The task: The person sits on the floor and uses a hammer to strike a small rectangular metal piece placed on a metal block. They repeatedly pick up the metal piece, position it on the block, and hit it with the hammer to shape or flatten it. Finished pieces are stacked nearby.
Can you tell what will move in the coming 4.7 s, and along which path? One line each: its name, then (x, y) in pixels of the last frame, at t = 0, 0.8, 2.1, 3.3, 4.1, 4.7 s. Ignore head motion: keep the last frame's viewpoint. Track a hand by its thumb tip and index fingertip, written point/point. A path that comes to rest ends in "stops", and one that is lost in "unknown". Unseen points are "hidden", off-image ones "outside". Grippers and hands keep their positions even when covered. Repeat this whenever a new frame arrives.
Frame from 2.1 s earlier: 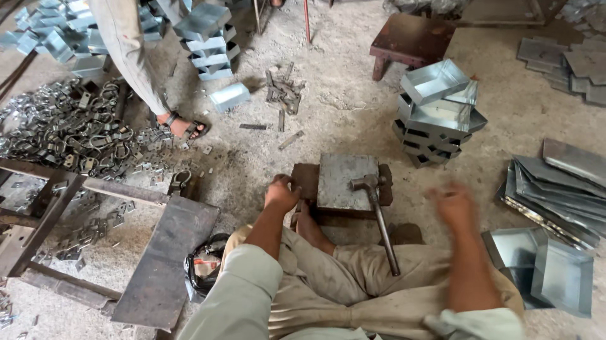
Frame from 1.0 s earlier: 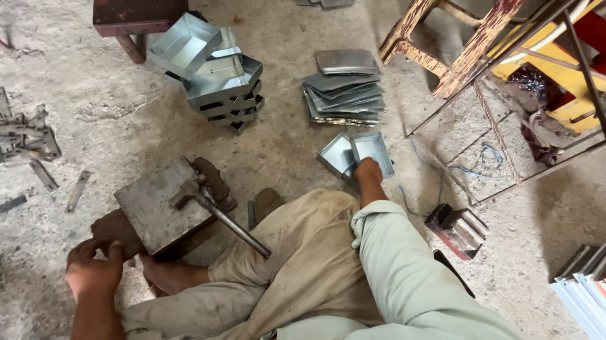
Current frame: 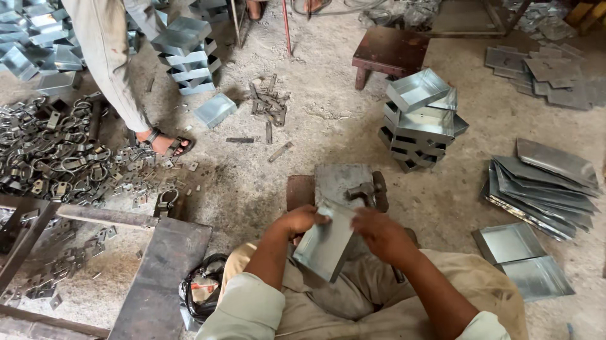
ball-peen hammer: (373, 208) (401, 214) (383, 194) (394, 208) (401, 215) (407, 227)
small rectangular sheet-metal tray: (327, 241) (323, 190) (328, 187) (329, 204) (327, 196) (330, 202)
left hand: (328, 218)/(319, 216) (329, 185)/(332, 175) (332, 185)/(333, 179) (334, 210)/(314, 171) (333, 208)/(315, 169) (316, 203)/(304, 168)
right hand: (364, 231)/(356, 223) (390, 211)/(379, 210) (385, 203)/(389, 190) (390, 222)/(393, 212) (391, 223)/(391, 217) (397, 228)/(396, 221)

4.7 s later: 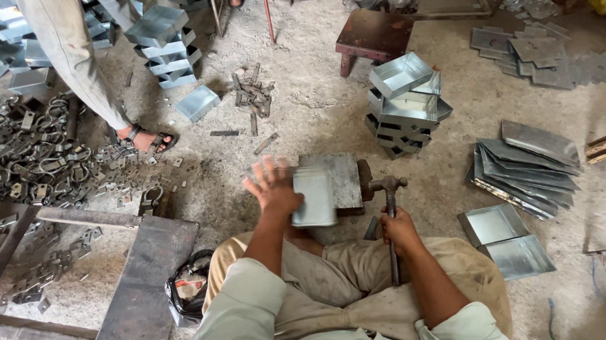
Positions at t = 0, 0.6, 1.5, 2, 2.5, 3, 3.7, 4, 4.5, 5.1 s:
ball-peen hammer: (392, 215) (460, 179) (387, 184) (389, 136) (341, 163) (421, 161) (376, 193) (371, 195) (382, 194) (364, 192)
small rectangular sheet-metal tray: (312, 196) (310, 189) (325, 181) (338, 181) (335, 182) (316, 181) (313, 184) (319, 184) (324, 168) (314, 167)
left hand: (298, 197)/(284, 161) (312, 181)/(316, 172) (306, 188)/(307, 170) (317, 188)/(310, 179) (316, 188)/(310, 173) (315, 176)/(322, 170) (307, 178)/(316, 169) (324, 189)/(310, 162) (330, 202)/(297, 153) (329, 196)/(292, 154)
right hand: (382, 217)/(382, 210) (432, 184)/(441, 176) (384, 196)/(389, 171) (371, 148)/(390, 131) (343, 181)/(346, 158) (410, 179)/(425, 168) (372, 200)/(376, 185) (369, 202)/(374, 186) (379, 205)/(386, 186) (366, 207)/(368, 191)

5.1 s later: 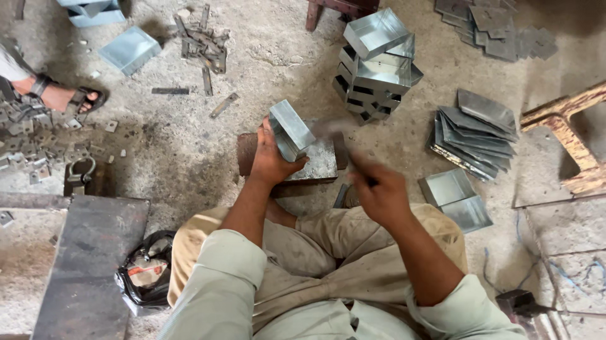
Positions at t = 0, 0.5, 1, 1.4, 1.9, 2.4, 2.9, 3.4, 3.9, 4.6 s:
ball-peen hammer: (352, 159) (367, 144) (377, 142) (359, 153) (392, 127) (365, 126) (368, 138) (359, 149) (350, 169) (351, 185)
small rectangular sheet-metal tray: (291, 131) (290, 126) (292, 125) (292, 128) (295, 140) (294, 139) (295, 142) (293, 133) (289, 136) (203, 67)
left hand: (307, 163)/(266, 117) (309, 157)/(266, 114) (311, 159)/(271, 116) (313, 158)/(272, 113) (300, 169)/(280, 114) (301, 168)/(285, 113) (301, 168)/(285, 113) (296, 165)/(283, 110) (294, 164)/(280, 111) (208, 100)/(189, 57)
right hand: (355, 175)/(357, 158) (361, 165)/(366, 144) (362, 161)/(371, 143) (353, 169)/(359, 149) (381, 151)/(393, 130) (354, 145)/(359, 125) (359, 157)/(362, 140) (346, 165)/(351, 147) (341, 172)/(344, 160) (343, 175)/(352, 158)

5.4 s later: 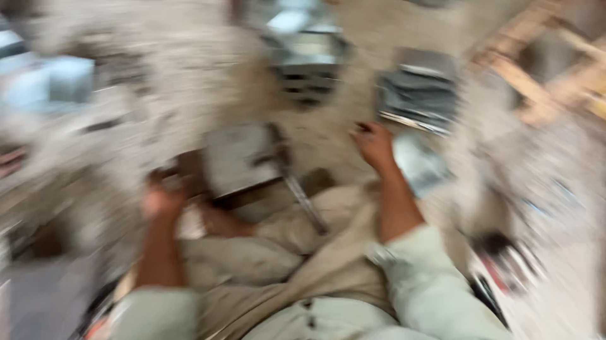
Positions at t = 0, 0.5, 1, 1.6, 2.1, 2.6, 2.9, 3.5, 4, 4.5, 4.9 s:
ball-peen hammer: (294, 187) (294, 187) (294, 187) (301, 178) (307, 172) (311, 146) (311, 134) (287, 163) (304, 166) (290, 155) (298, 153)
small rectangular sheet-metal tray: (409, 153) (408, 145) (410, 143) (259, 157) (207, 168) (216, 174) (215, 171) (217, 173) (232, 174) (230, 175) (226, 173)
left hand: (186, 175)/(158, 166) (181, 179)/(170, 175) (179, 176)/(169, 172) (217, 172)/(229, 167) (204, 166)/(203, 147) (227, 166)/(231, 158) (227, 166)/(230, 157) (226, 171)/(230, 156) (243, 167)/(225, 144) (243, 170)/(223, 146) (240, 167)/(217, 146)
right hand: (351, 134)/(358, 124) (373, 158)/(378, 165) (373, 154)/(381, 162) (280, 194)/(280, 179) (302, 186)/(308, 168) (305, 160)/(308, 142) (314, 159)/(318, 144) (295, 173)/(290, 157) (305, 173)/(306, 157) (291, 163)/(291, 154) (298, 168)/(303, 154)

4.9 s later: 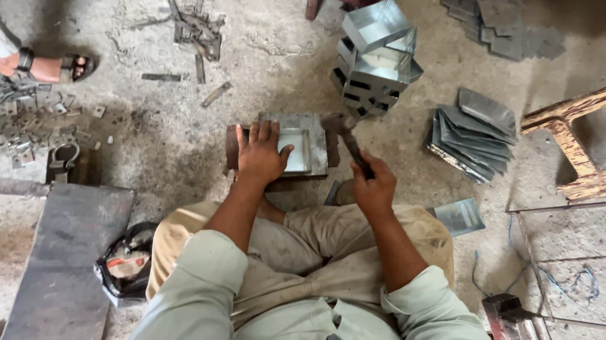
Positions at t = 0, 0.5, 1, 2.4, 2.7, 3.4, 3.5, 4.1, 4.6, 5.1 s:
ball-peen hammer: (355, 151) (345, 165) (354, 163) (349, 153) (347, 162) (348, 150) (336, 145) (499, 137) (414, 157) (327, 153)
small rectangular sheet-metal tray: (282, 151) (281, 150) (273, 168) (281, 149) (288, 156) (291, 155) (290, 154) (289, 129) (275, 159) (258, 166)
left hand: (291, 149)/(275, 124) (290, 144)/(263, 124) (253, 158)/(245, 142) (281, 149)/(289, 134) (280, 142)/(280, 127) (291, 186)/(281, 132) (290, 185)/(280, 130) (302, 165)/(264, 110) (282, 155)/(255, 112) (267, 154)/(264, 167)
right hand: (353, 165)/(361, 153) (347, 176)/(350, 162) (354, 174)/(358, 161) (354, 165)/(358, 150) (352, 176)/(353, 160) (348, 161)/(350, 148) (341, 157)/(341, 143) (453, 167)/(478, 156) (403, 172)/(416, 161) (338, 168)/(340, 154)

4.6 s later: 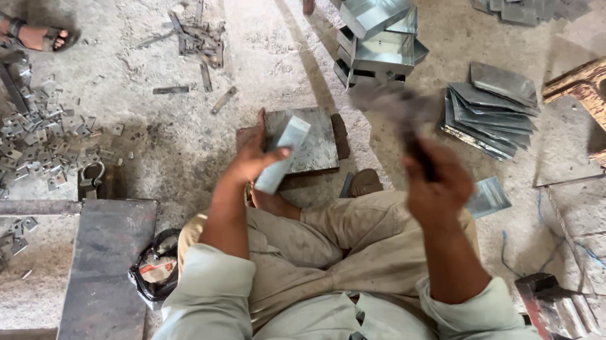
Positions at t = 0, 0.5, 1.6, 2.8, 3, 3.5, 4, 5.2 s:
ball-peen hammer: (413, 140) (328, 143) (351, 159) (347, 177) (354, 175) (354, 175) (354, 175) (359, 159)
small rectangular sheet-metal tray: (282, 155) (266, 163) (279, 132) (144, 42) stops
small rectangular sheet-metal tray: (487, 197) (487, 197) (487, 197) (487, 197) (487, 197) (486, 196) (473, 179) (285, 144)
left hand: (288, 150)/(259, 110) (274, 151)/(273, 164) (284, 169)/(255, 106) (243, 149)/(227, 137) (253, 158)/(243, 150) (241, 156)/(230, 153) (256, 154)/(259, 148) (265, 139)/(260, 127)
right hand: (407, 155)/(420, 143) (343, 158)/(344, 143) (346, 170)/(351, 156) (348, 165)/(355, 149) (360, 163)/(367, 146) (446, 200)/(450, 206) (474, 188)/(479, 180) (355, 169)/(359, 154)

